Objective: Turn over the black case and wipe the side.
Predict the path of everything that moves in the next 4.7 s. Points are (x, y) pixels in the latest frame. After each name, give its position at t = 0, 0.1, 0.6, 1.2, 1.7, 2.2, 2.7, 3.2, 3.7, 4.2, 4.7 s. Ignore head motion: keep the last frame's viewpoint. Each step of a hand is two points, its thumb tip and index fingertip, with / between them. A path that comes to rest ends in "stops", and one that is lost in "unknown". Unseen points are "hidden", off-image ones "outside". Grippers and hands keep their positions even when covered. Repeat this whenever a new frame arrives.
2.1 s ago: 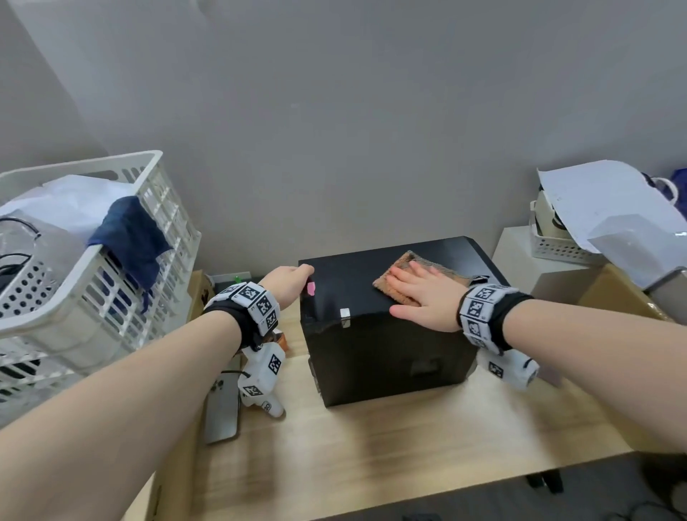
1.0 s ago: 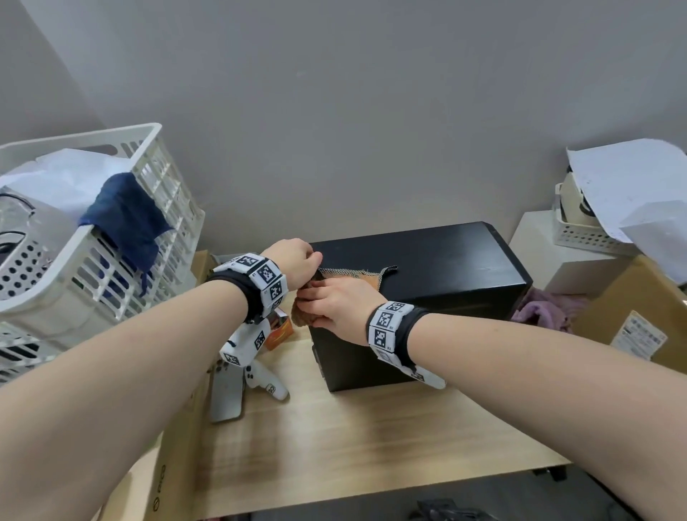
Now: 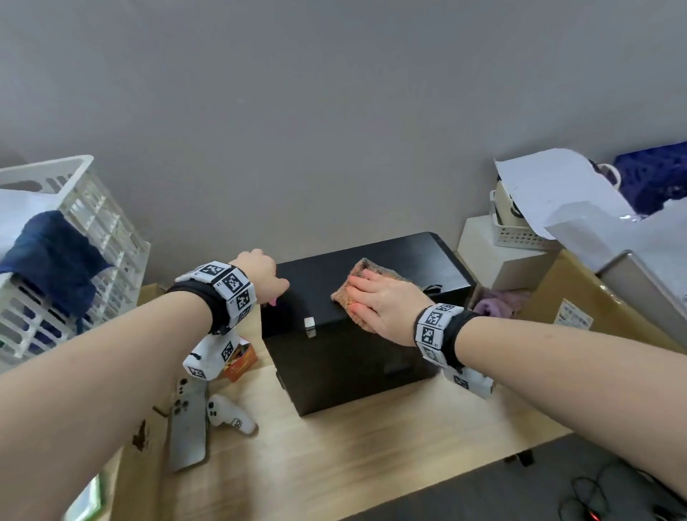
black computer case: (360, 320) (360, 320) (360, 320) (379, 309) (366, 288) (366, 294) (350, 313) (340, 319) (342, 308) stops
orange-brown cloth: (363, 281) (398, 278) (417, 243) (425, 248) (448, 271) (445, 280) (406, 320) (402, 328) (390, 406) (372, 418) (373, 392)
left hand: (281, 282)/(269, 298) (294, 283)/(279, 282) (324, 295)/(305, 271) (319, 334)/(323, 255) (314, 269)/(309, 275) (355, 245)/(334, 261) (315, 250)/(294, 265) (308, 288)/(280, 293) (312, 341)/(295, 309) (314, 343)/(305, 313) (324, 335)/(310, 301)
right hand: (355, 304)/(345, 282) (394, 294)/(384, 271) (422, 240)/(416, 231) (422, 233)/(424, 235) (436, 244)/(446, 258) (432, 251)/(444, 264) (395, 292)/(415, 298) (397, 297)/(401, 311) (409, 403)/(397, 407) (393, 409)/(389, 414) (393, 376)/(379, 385)

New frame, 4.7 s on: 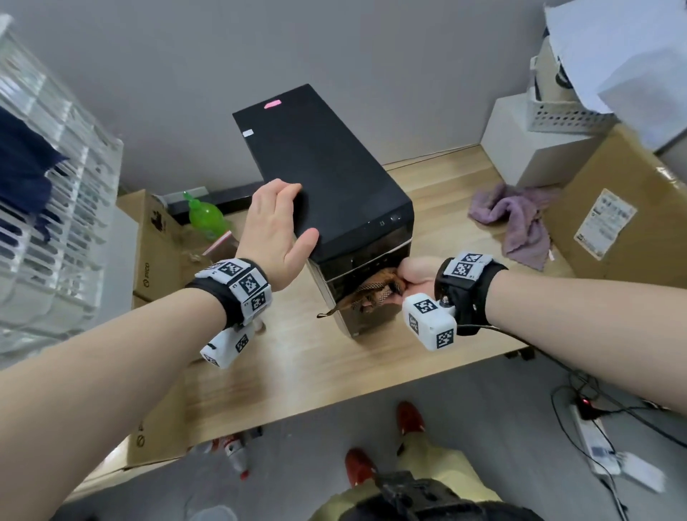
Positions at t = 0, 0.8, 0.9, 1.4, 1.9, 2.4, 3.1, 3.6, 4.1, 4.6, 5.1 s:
orange-brown cloth: (374, 291) (341, 305) (339, 294) (346, 332) (395, 318) (381, 328) (430, 234) (291, 231) (354, 193) (355, 200) (420, 230)
left hand: (312, 228)/(297, 192) (311, 227)/(295, 192) (310, 228)/(294, 192) (309, 228)/(294, 192) (310, 227)/(295, 190) (310, 227)/(297, 191) (305, 215)/(295, 191) (280, 216)/(295, 189) (264, 226)/(297, 185) (260, 226)/(296, 188) (335, 235)/(297, 207)
right hand: (396, 276)/(380, 284) (357, 298)/(347, 300) (354, 287)/(342, 286) (364, 322)/(360, 322) (407, 302)/(403, 299) (386, 322)/(387, 314) (431, 224)/(423, 221) (299, 242)/(296, 234) (370, 193)/(360, 189) (372, 195)/(361, 194) (417, 190)/(408, 190)

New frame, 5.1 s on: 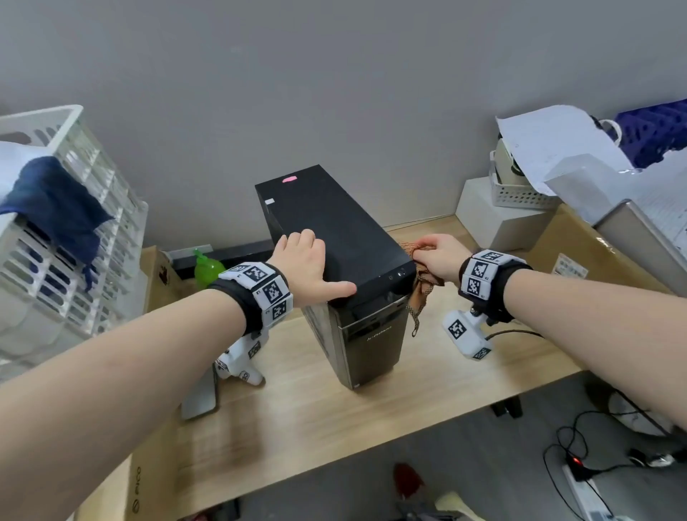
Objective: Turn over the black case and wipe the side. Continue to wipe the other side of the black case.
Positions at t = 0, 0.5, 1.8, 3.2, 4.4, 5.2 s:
black computer case: (343, 271) (350, 262) (312, 265) (304, 253) (304, 249) (310, 246)
orange-brown cloth: (419, 285) (415, 299) (350, 275) (344, 302) (338, 235) (345, 311)
left hand: (352, 287)/(317, 264) (376, 305)/(357, 239) (319, 252)/(304, 237) (327, 252)/(309, 234) stops
right hand: (415, 252)/(408, 252) (403, 273)/(397, 277) (352, 263)/(345, 264) (348, 306)/(336, 302) (341, 249)/(339, 231) (343, 293)/(324, 321)

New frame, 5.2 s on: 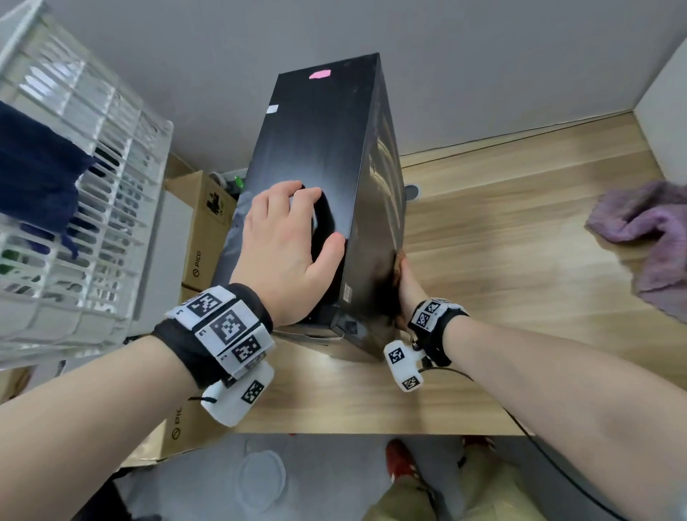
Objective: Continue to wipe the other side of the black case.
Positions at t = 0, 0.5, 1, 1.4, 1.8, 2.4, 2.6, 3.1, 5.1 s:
black computer case: (327, 204) (326, 215) (335, 202) (328, 201) (328, 202) (332, 201) (330, 202) (331, 195) (315, 230)
orange-brown cloth: (398, 271) (375, 132) (400, 248) (369, 152) (379, 79) (401, 244) (398, 211) (403, 187) (391, 317)
left hand: (334, 234)/(318, 198) (334, 222)/(314, 148) (335, 214)/(321, 146) (340, 215)/(323, 148) (339, 216)/(322, 150) (342, 218)/(325, 150) (342, 218)/(324, 150) (340, 219)/(324, 144) (296, 243)/(270, 182)
right hand: (394, 251)/(375, 276) (386, 136)/(383, 122) (400, 225)/(392, 234) (370, 176)/(375, 138) (378, 101)/(383, 79) (400, 229)/(396, 241) (398, 186)/(391, 209) (403, 168)/(392, 207) (386, 302)/(381, 306)

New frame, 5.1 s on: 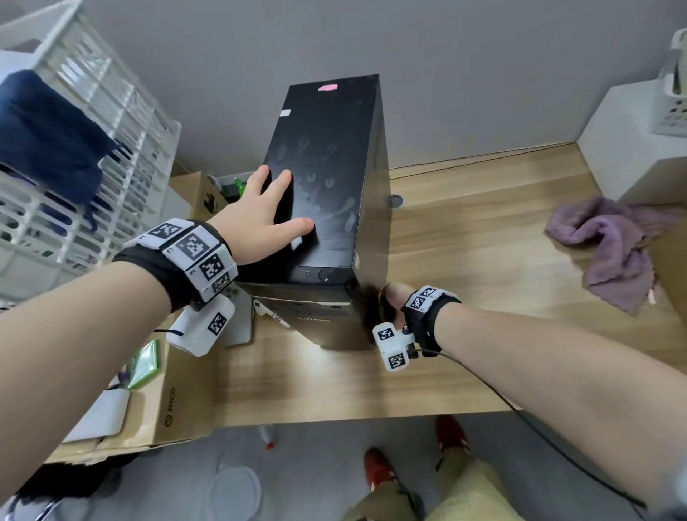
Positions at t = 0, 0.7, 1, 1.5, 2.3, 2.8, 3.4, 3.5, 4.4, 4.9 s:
black computer case: (325, 213) (330, 208) (325, 204) (326, 210) (324, 218) (317, 222) (323, 222) (320, 221) (323, 202) (367, 200)
orange-brown cloth: (383, 304) (386, 298) (379, 232) (337, 244) (360, 176) (387, 238) (389, 236) (384, 232) (392, 131) (486, 153)
left hand: (310, 221)/(287, 169) (309, 222)/(286, 171) (307, 221)/(285, 170) (310, 224)/(286, 169) (307, 224)/(285, 172) (274, 271)/(275, 268) (284, 251)/(286, 244) (280, 251)/(280, 250) (347, 305)/(257, 269) (323, 302)/(253, 231)
right hand: (378, 291)/(374, 294) (385, 284)/(379, 293) (372, 239)/(370, 223) (358, 281)/(347, 233) (374, 188)/(361, 156) (380, 206)/(370, 219) (361, 197)/(369, 193) (359, 196)/(361, 194) (368, 71)/(366, 96) (485, 83)/(474, 112)

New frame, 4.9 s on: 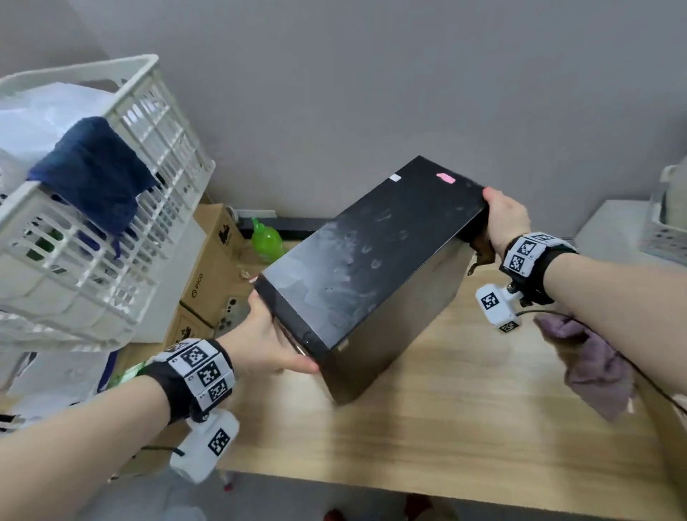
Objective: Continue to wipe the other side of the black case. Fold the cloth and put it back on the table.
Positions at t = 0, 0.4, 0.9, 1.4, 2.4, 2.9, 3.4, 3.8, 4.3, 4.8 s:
black computer case: (370, 274) (415, 313) (424, 326) (430, 324) (423, 330) stops
orange-brown cloth: (482, 247) (561, 347) (575, 380) (575, 385) (346, 315) (423, 244) (416, 241) (324, 270) (394, 285) (347, 301)
left hand: (314, 364)/(260, 282) (303, 365)/(295, 271) (333, 357)/(325, 286) (319, 355)/(322, 295) (314, 357)/(300, 253) (321, 358)/(302, 251) (315, 357)/(300, 250) (313, 363)/(313, 280) (319, 353)/(310, 248) (325, 344)/(317, 253)
right hand: (487, 190)/(476, 210) (587, 281)/(570, 306) (609, 304)/(577, 318) (619, 319)/(589, 330) (290, 356)/(302, 304) (377, 265)/(402, 233) (391, 261)/(400, 230) (299, 304)/(299, 267) (390, 305)/(377, 266) (354, 305)/(337, 266)

